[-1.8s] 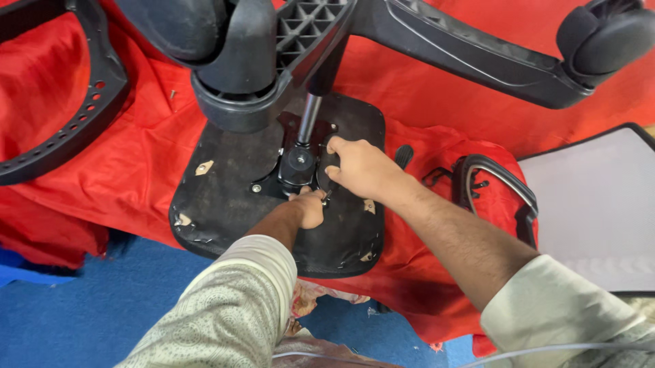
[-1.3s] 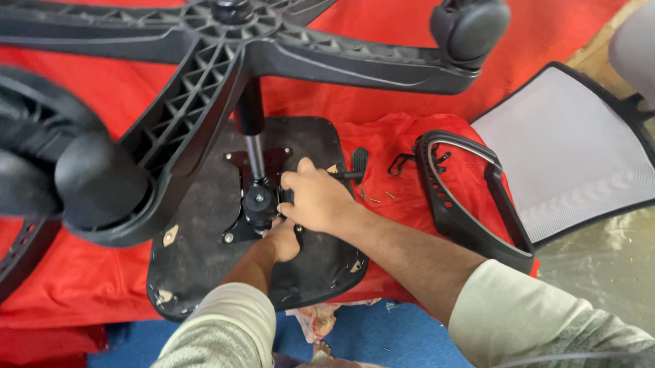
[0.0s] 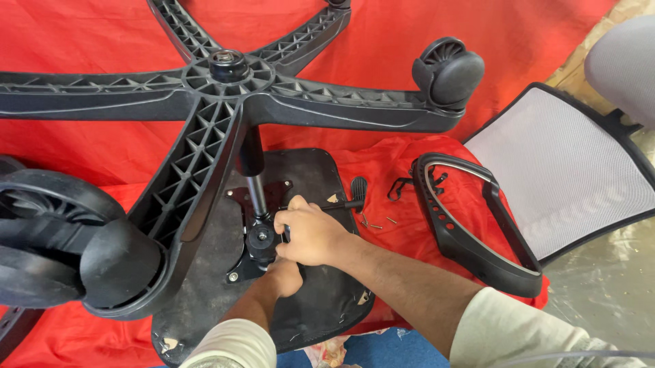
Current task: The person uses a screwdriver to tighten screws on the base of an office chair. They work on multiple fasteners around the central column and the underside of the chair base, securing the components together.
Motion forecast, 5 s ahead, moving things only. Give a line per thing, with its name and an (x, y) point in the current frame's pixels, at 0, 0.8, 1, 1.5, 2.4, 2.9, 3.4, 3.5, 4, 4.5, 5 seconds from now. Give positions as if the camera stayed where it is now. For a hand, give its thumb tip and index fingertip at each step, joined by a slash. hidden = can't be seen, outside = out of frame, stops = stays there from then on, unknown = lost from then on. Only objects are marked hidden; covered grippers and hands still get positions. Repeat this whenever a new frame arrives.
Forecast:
black-handled screwdriver: (286, 234) (287, 235) (292, 229) (294, 228) (297, 226) (297, 229) (301, 229) (300, 227) (303, 228) (307, 222) (313, 215)
left hand: (293, 275)/(291, 251) (292, 279)/(303, 250) (295, 277)/(303, 256) (297, 277)/(304, 260) (295, 277)/(306, 254) (295, 278)/(304, 254) (296, 278)/(305, 255) (295, 280)/(307, 254) (299, 282)/(306, 255) (312, 282)/(308, 253) (312, 280)/(312, 250)
right hand: (286, 252)/(282, 230) (283, 244)/(281, 230) (301, 238)/(282, 214) (299, 239)/(287, 214) (290, 240)/(296, 224) (294, 242)/(292, 222) (302, 241)/(289, 219) (299, 241)/(292, 220) (301, 238)/(293, 223) (300, 233)/(293, 211) (305, 224)/(302, 214)

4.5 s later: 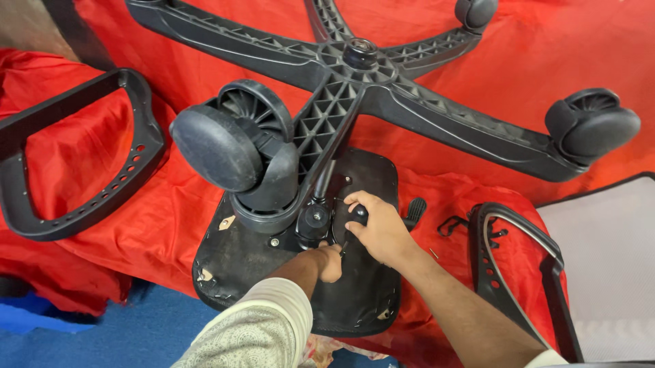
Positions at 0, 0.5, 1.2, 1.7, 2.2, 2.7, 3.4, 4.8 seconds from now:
black-handled screwdriver: (357, 218) (363, 213) (362, 216) (360, 215) (360, 214) (355, 210) (354, 211) (344, 213)
left hand: (332, 277)/(335, 248) (333, 275)/(340, 248) (334, 269)/(341, 243) (334, 268)/(337, 241) (334, 269)/(338, 242) (332, 269)/(339, 245) (328, 272)/(338, 249) (318, 271)/(330, 240)
right hand: (347, 225)/(348, 202) (353, 218)/(352, 209) (349, 221)/(350, 215) (351, 225)/(349, 211) (357, 227)/(350, 212) (349, 220)/(346, 197) (350, 220)/(341, 200) (338, 224)/(335, 205)

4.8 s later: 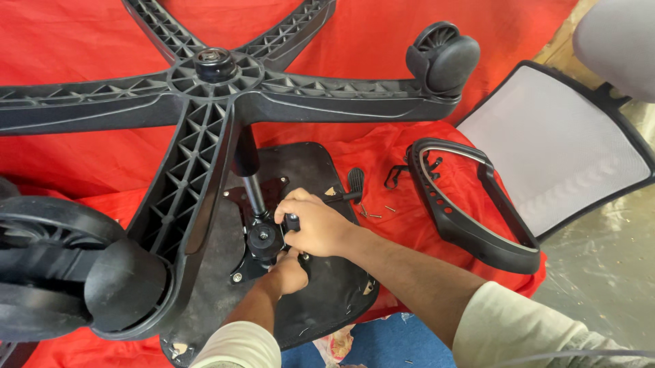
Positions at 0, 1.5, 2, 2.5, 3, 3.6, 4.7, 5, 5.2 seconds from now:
black-handled screwdriver: (292, 225) (293, 228) (294, 226) (301, 222) (297, 224) (294, 224) (306, 225) stops
left hand: (299, 283)/(298, 246) (306, 278)/(304, 254) (307, 276)/(310, 248) (305, 277)/(307, 249) (304, 276)/(308, 248) (296, 268)/(304, 252) (301, 278)/(305, 255) (302, 280)/(303, 261) (307, 279)/(307, 257)
right hand: (290, 238)/(279, 222) (283, 239)/(283, 228) (280, 234)/(283, 226) (296, 229)/(286, 214) (293, 235)/(285, 210) (291, 234)/(282, 210) (297, 237)/(295, 224) (311, 233)/(295, 222) (298, 240)/(300, 232)

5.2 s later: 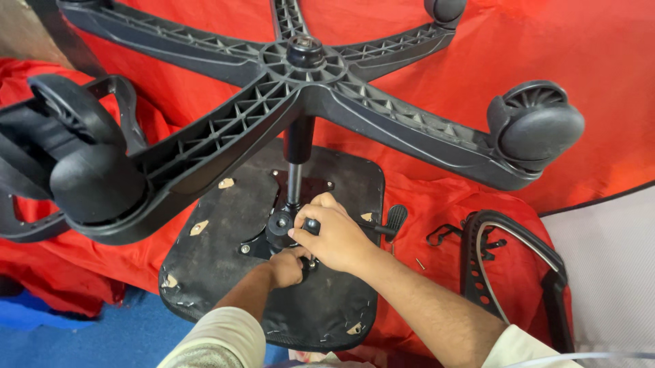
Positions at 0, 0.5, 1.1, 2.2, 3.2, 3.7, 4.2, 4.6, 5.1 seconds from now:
left hand: (298, 279)/(309, 260) (304, 278)/(310, 261) (312, 252)/(314, 251) (319, 255)/(308, 254) (320, 248)/(312, 240) (313, 245)/(309, 239) (318, 249)/(311, 243) (316, 263)/(308, 246) (302, 264)/(317, 246)
right hand: (294, 234)/(300, 228) (301, 238)/(295, 220) (292, 238)/(293, 206) (291, 231)/(284, 213) (300, 229)/(295, 210) (302, 234)/(291, 213) (295, 231)/(291, 206) (294, 225)/(300, 207) (304, 221)/(298, 202)

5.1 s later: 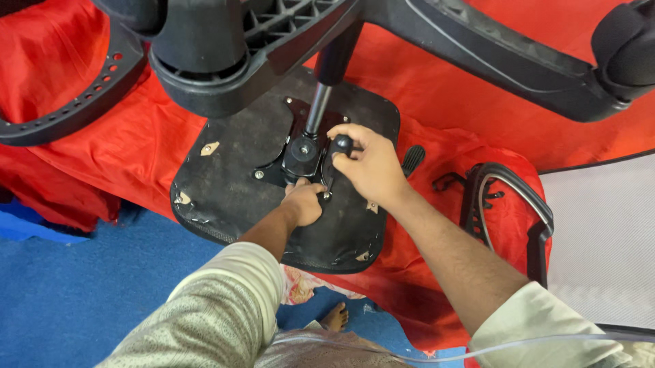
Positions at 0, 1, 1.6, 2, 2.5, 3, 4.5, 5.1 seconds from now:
black-handled screwdriver: (339, 152) (350, 155) (341, 158) (331, 161) stops
left hand: (312, 207)/(326, 191) (311, 217)/(324, 197) (307, 224)/(324, 201) stops
right hand: (335, 157)/(330, 136) (337, 159)/(341, 136) (327, 160)/(329, 138) (326, 172)/(318, 150) (326, 165)/(314, 136) (330, 165)/(329, 139) (332, 172)/(324, 146) (330, 166)/(326, 138)

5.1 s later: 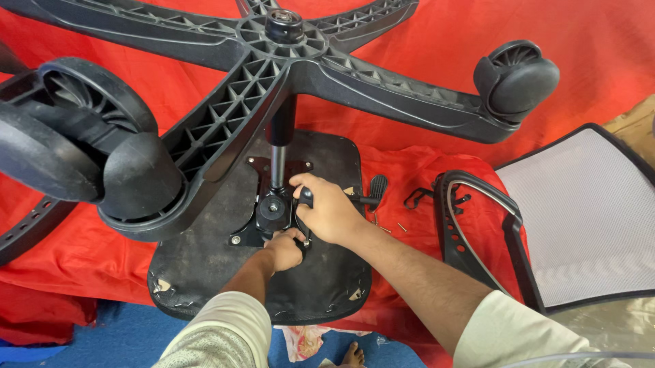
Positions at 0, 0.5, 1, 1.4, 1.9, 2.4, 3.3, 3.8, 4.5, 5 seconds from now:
left hand: (296, 261)/(304, 239) (295, 261)/(305, 237) (297, 262)/(305, 235) (299, 262)/(303, 239) (298, 263)/(306, 238) (298, 265)/(306, 236) (298, 263)/(303, 239) (298, 264)/(305, 235) (301, 262)/(303, 239) (301, 249)/(305, 238)
right hand: (301, 208)/(291, 183) (298, 205)/(299, 187) (296, 206)/(301, 196) (310, 209)/(296, 183) (298, 208)/(299, 191) (292, 207)/(299, 197) (297, 213)/(295, 192) (294, 209)/(300, 194) (295, 205)/(303, 195) (305, 212)/(308, 196)

